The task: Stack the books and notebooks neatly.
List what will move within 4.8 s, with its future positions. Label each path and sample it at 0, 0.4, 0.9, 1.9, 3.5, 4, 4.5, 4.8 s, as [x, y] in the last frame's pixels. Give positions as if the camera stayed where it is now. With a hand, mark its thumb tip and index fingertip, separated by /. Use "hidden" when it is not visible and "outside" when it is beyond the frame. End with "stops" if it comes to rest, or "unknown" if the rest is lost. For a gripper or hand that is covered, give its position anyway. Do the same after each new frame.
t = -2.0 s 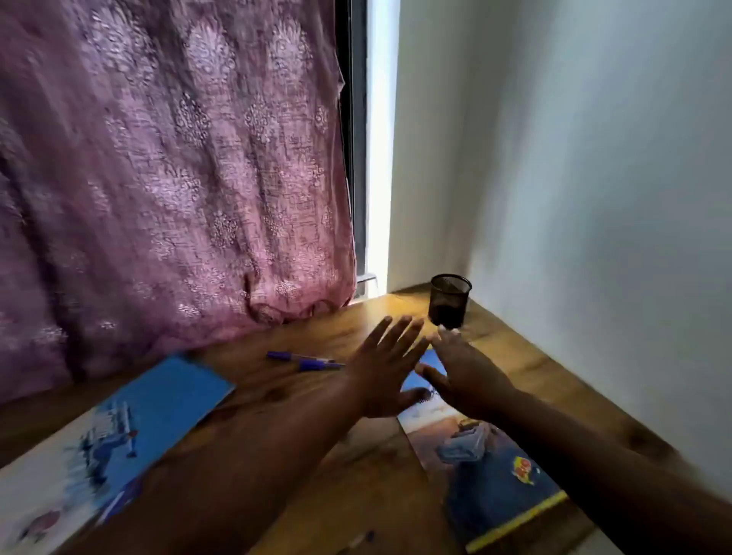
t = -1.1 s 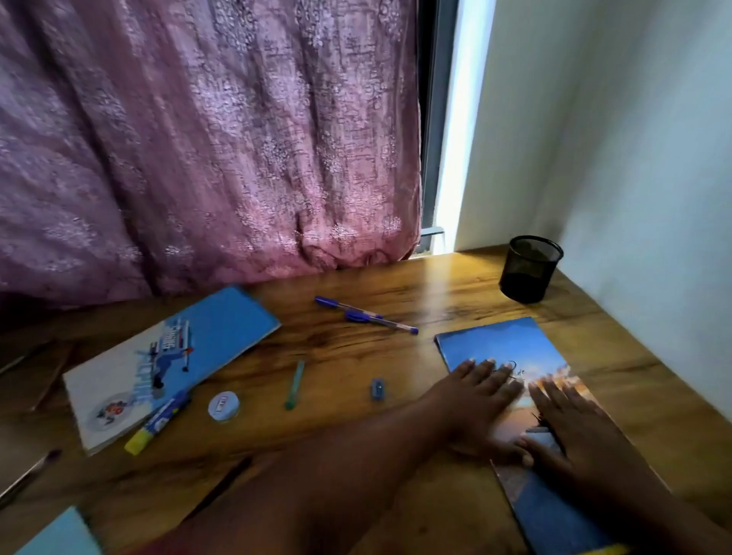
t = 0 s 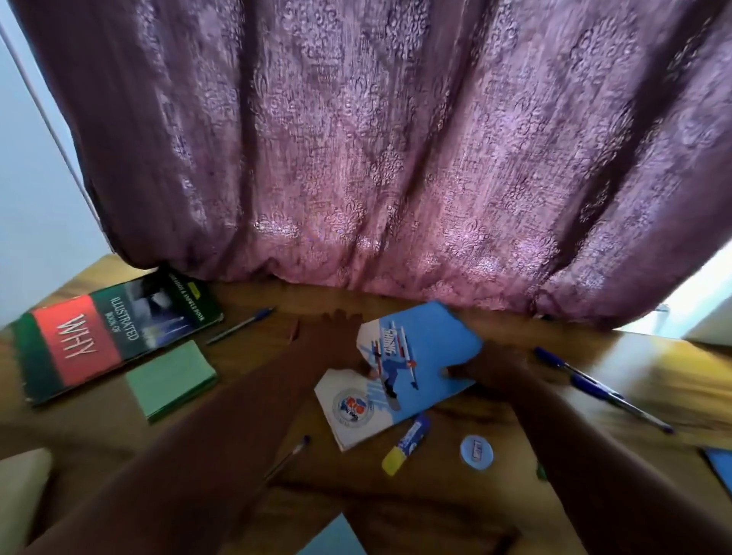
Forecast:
blue and white skiing notebook: [395, 370] [402, 359] [592, 253] outside hidden hidden hidden hidden
green and red Illustrated Book of Why: [114, 330] [114, 330] [114, 330] hidden hidden [142, 322] [130, 309] [92, 275]
left hand: [379, 379]/[357, 314] [379, 358]/[373, 317] [538, 226]/[530, 220] outside unknown
right hand: [433, 376]/[457, 352] [465, 349]/[494, 334] [637, 267]/[615, 279] outside unknown

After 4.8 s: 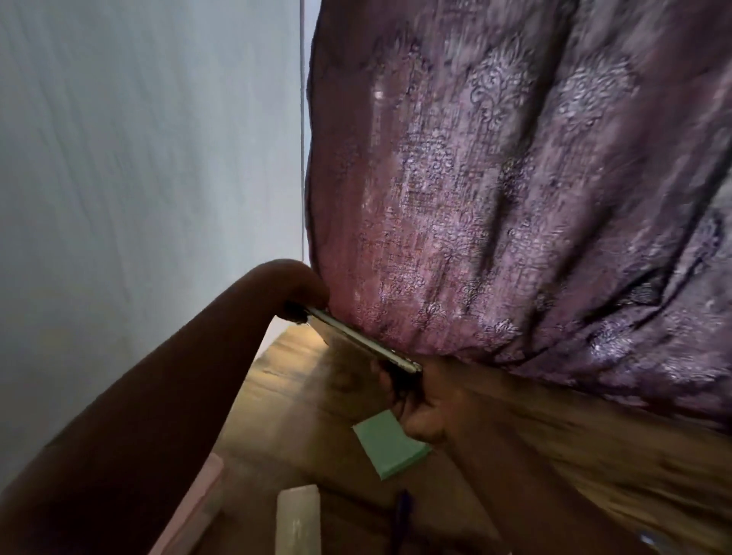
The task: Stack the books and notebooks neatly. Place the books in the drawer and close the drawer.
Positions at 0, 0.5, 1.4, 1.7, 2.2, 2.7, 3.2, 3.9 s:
green and red Illustrated Book of Why: [360, 341] outside outside outside outside stops
left hand: [316, 309]/[310, 313] [686, 350]/[661, 370] outside outside outside outside unknown
right hand: [393, 354]/[380, 359] outside outside outside unknown

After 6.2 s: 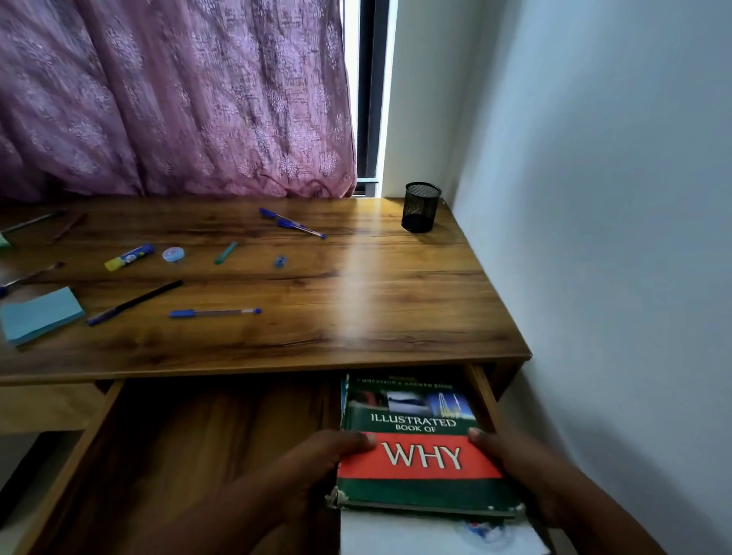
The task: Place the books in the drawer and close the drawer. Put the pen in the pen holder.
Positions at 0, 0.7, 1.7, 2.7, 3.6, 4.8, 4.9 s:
blue and white skiing notebook: [435, 533] [420, 538] [385, 454] hidden hidden hidden hidden
green and red Illustrated Book of Why: [417, 441] [414, 441] [389, 403] hidden hidden hidden hidden
wooden desk drawer: [263, 492] [263, 492] [315, 476] [306, 368] hidden hidden hidden
clear pen with blue cap: [280, 217] [280, 217] [280, 217] [280, 217] [280, 217] [270, 152] [295, 127]
clear pen with blue cap: [302, 229] [302, 229] [302, 229] [302, 229] [302, 229] [326, 190] [366, 150]
left hand: [378, 454]/[379, 460] [389, 458]/[372, 452] [327, 494]/[296, 396] [322, 374]/[301, 347] [267, 266]/[282, 259] [271, 147]/[267, 149] [288, 121]/[286, 122]
right hand: [460, 434]/[460, 442] [447, 465]/[449, 458] [390, 452]/[409, 382] [379, 371]/[400, 341] [293, 236]/[291, 241] [322, 189]/[314, 183] [362, 149]/[358, 141]

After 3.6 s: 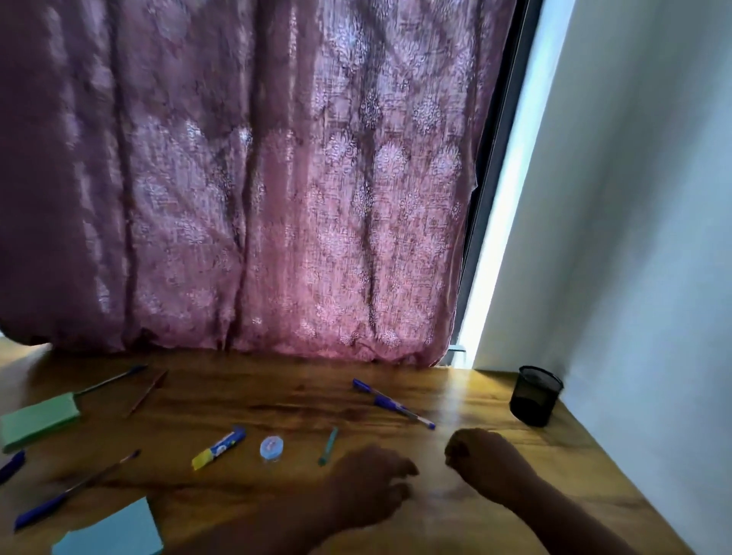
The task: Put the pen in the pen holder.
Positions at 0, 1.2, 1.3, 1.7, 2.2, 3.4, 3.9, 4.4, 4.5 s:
clear pen with blue cap: [377, 394] [391, 332] [424, 313] [533, 340] [531, 374] hidden [535, 380] stops
clear pen with blue cap: [405, 412] [447, 378] [497, 342] [551, 354] [543, 383] hidden [542, 382] stops
slim black pen with purple end: hidden hidden hidden hidden hidden [239, 522] [402, 402] [527, 310] [540, 321]
clear pen with light blue cap: hidden hidden hidden hidden hidden outside [439, 491] [594, 341] [585, 343]
left hand: [411, 496]/[421, 479] [390, 326]/[383, 327] [412, 304]/[412, 306] [536, 332]/[534, 328] [541, 365]/[531, 360] outside/[206, 537] unknown
right hand: [447, 457]/[448, 466] [446, 377]/[439, 370] [494, 341]/[491, 333] [553, 354]/[560, 319] [543, 377]/[546, 352] outside/[275, 546] [409, 459]/[400, 447] [620, 317]/[619, 310] [609, 321]/[610, 316]

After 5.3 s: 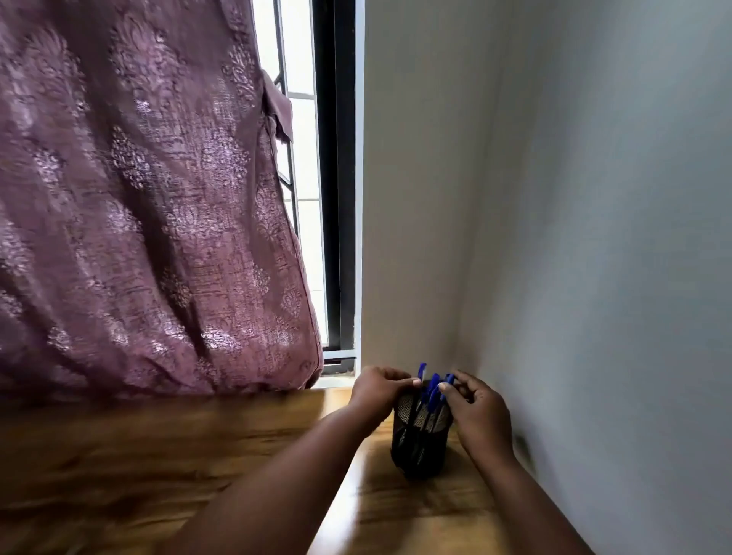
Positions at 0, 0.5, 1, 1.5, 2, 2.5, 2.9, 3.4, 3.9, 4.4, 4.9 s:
dark pen with blue cap: outside outside outside outside outside [225, 355] [409, 388] [406, 377] [410, 402] hidden hidden
clear pen with dark blue cap: outside outside outside outside outside [417, 362] [471, 388] [440, 397] [439, 405] hidden hidden

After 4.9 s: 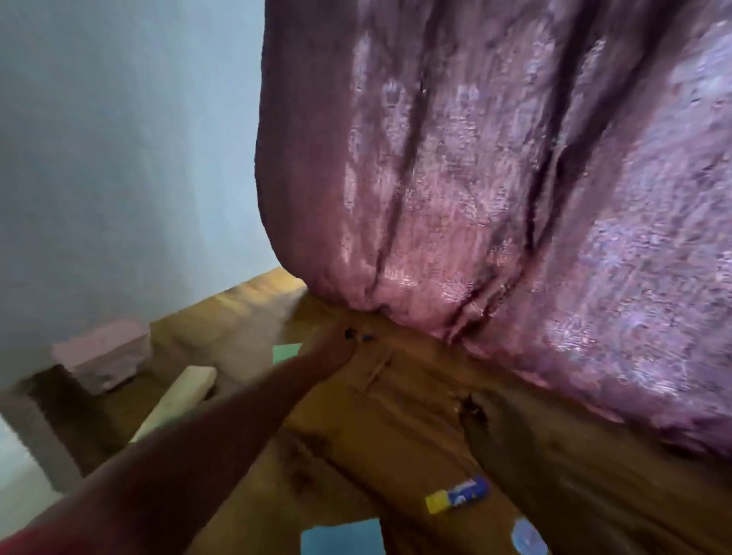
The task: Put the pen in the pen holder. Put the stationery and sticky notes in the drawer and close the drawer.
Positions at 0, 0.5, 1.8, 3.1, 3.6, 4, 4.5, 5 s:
thin pen with teal cap: [364, 338] [353, 341] outside hidden hidden hidden hidden hidden
pink pen: [377, 371] [384, 358] outside hidden hidden hidden hidden hidden
left hand: [364, 335]/[361, 332] [338, 351]/[335, 345] outside outside [307, 472]/[307, 462] [158, 548]/[217, 482] outside [50, 461]/[114, 490]
right hand: [463, 413]/[447, 402] [356, 387]/[357, 382] unknown

